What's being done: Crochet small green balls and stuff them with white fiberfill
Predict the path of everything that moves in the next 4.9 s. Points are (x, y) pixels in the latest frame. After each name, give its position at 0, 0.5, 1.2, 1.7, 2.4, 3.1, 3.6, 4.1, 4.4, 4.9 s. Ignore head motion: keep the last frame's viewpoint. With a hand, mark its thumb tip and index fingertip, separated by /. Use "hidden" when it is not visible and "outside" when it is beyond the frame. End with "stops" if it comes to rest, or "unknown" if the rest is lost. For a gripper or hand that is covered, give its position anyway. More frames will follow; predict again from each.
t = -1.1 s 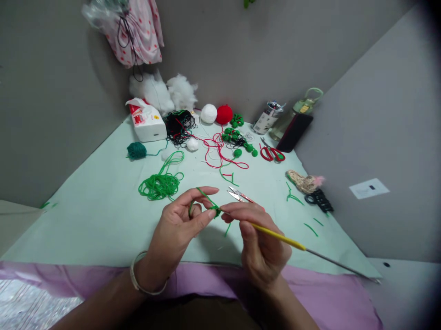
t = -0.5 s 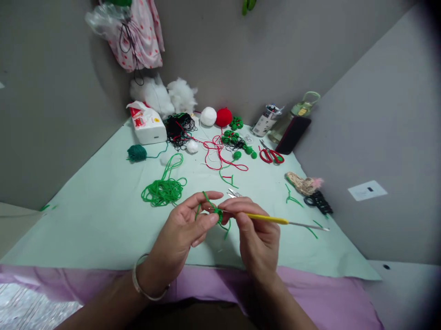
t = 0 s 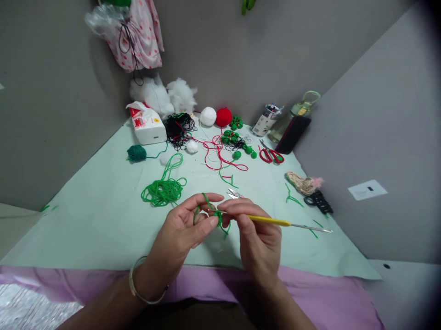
yellow-handled crochet hook: (274, 221) (279, 224) (259, 206) (274, 225) (267, 246) (263, 208) (267, 212) (276, 217) (295, 243) (290, 244)
small green crochet piece with yarn: (218, 216) (212, 211) (215, 217) (212, 211) (216, 214) (210, 215) (209, 211) (214, 217) stops
left hand: (221, 213)/(220, 197) (219, 206)/(219, 194) (219, 211)/(222, 196) (214, 207)/(212, 192) (221, 211)/(214, 188) (215, 209)/(215, 193) (215, 209)/(214, 195) (219, 210)/(215, 190) stops
right hand: (242, 213)/(231, 214) (241, 214)/(230, 212) (249, 203)/(239, 210) (241, 215)/(231, 215) (231, 220)/(220, 216) (245, 202)/(234, 207) (246, 208)/(234, 213) (249, 213)/(236, 215) (250, 223)/(236, 221) (243, 225)/(230, 224)

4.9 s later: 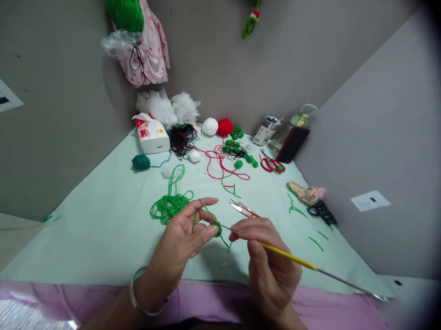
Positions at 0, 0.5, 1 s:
yellow-handled crochet hook: (298, 260) (283, 237) (275, 274)
left hand: (222, 223)/(216, 201) (222, 231)/(210, 192) (227, 233)/(208, 189)
right hand: (249, 239)/(236, 238) (248, 232)/(236, 237) (235, 239)/(226, 233)

